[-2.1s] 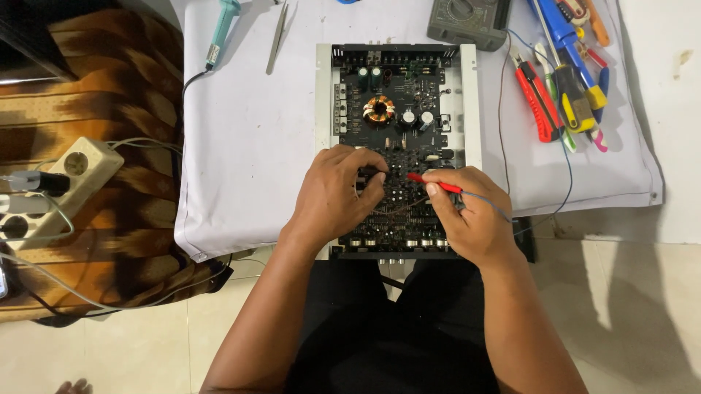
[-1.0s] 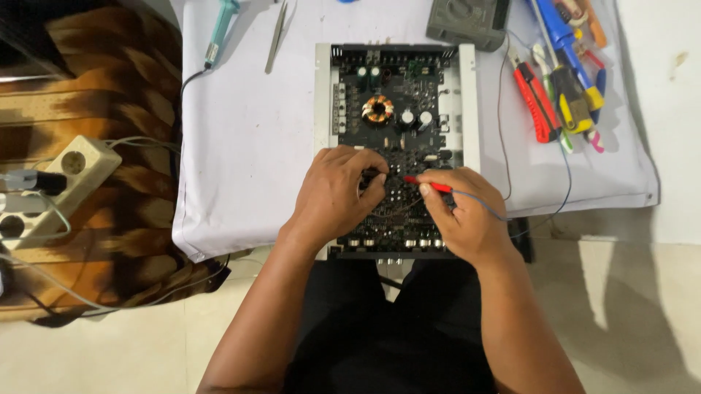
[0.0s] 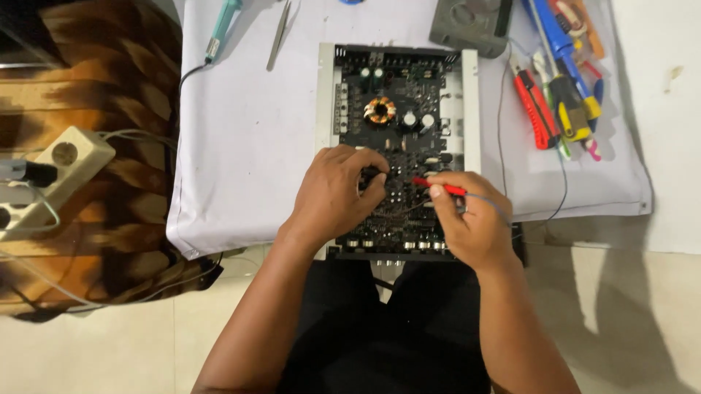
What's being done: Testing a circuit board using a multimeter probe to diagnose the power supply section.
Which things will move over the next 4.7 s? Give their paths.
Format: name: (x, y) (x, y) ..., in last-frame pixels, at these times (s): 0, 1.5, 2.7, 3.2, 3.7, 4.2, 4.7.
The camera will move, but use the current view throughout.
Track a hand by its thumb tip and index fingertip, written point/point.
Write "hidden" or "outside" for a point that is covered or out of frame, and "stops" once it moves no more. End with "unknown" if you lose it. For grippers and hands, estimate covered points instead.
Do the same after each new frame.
red multimeter probe: (438, 186) (436, 185) (433, 175) (438, 172) (428, 176) (427, 173) (424, 169)
black multimeter probe: (368, 173) (379, 176) (379, 168) (368, 159) (371, 161) (372, 159) (375, 157)
left hand: (381, 175)/(383, 168) (388, 180)/(395, 168) (388, 169)/(393, 156) (380, 160)/(383, 149) stops
right hand: (434, 183)/(429, 178) (431, 182)/(427, 178) (431, 176)/(428, 169) (433, 174)/(429, 163) (428, 179)/(423, 168) stops

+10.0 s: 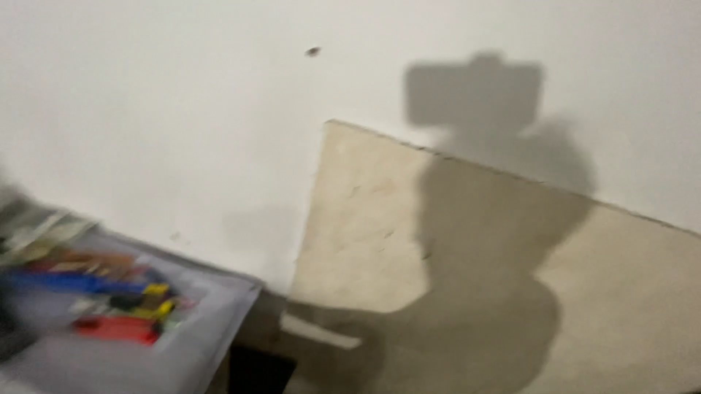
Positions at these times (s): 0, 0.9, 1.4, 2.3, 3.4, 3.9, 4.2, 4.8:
left hand: (134, 380)/(141, 364) outside outside outside outside stops

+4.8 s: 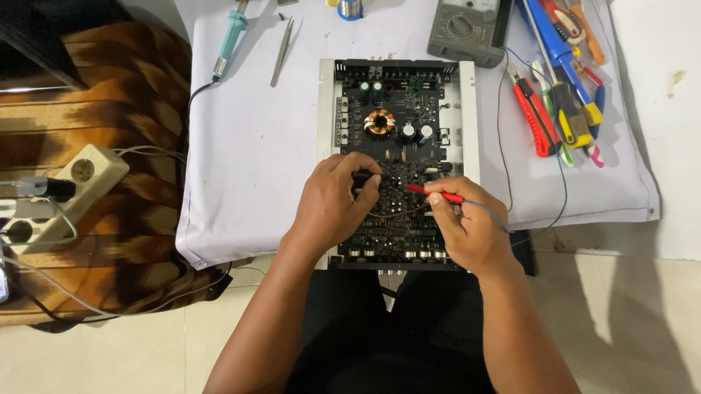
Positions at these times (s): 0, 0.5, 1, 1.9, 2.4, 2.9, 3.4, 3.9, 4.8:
open amplifier chassis with circuit board: (398, 162) (398, 162) (398, 162) (395, 164) (391, 165) (388, 178) (367, 195) (373, 204) (387, 187)
red multimeter probe: (435, 194) (433, 191) (454, 184) (462, 186) (462, 181) (462, 183) (427, 255) (448, 176) (435, 82)
black multimeter probe: (363, 176) (362, 177) (362, 176) (332, 149) (280, 167) (282, 204) (296, 157) (320, 141) (379, 76)
left hand: (376, 178)/(376, 171) (376, 177)/(376, 172) (376, 177)/(376, 171) (343, 149)/(347, 129) (286, 179)/(281, 153) (291, 213)/(287, 178) (309, 163)/(307, 141) (332, 152)/(341, 124) (387, 85)/(392, 74)
right hand: (437, 195)/(429, 191) (435, 192)/(425, 187) (448, 186)/(449, 182) (454, 181)/(451, 177) (453, 179)/(453, 172) (456, 185)/(453, 176) (420, 260)/(413, 244) (442, 183)/(433, 167) (417, 84)/(418, 75)

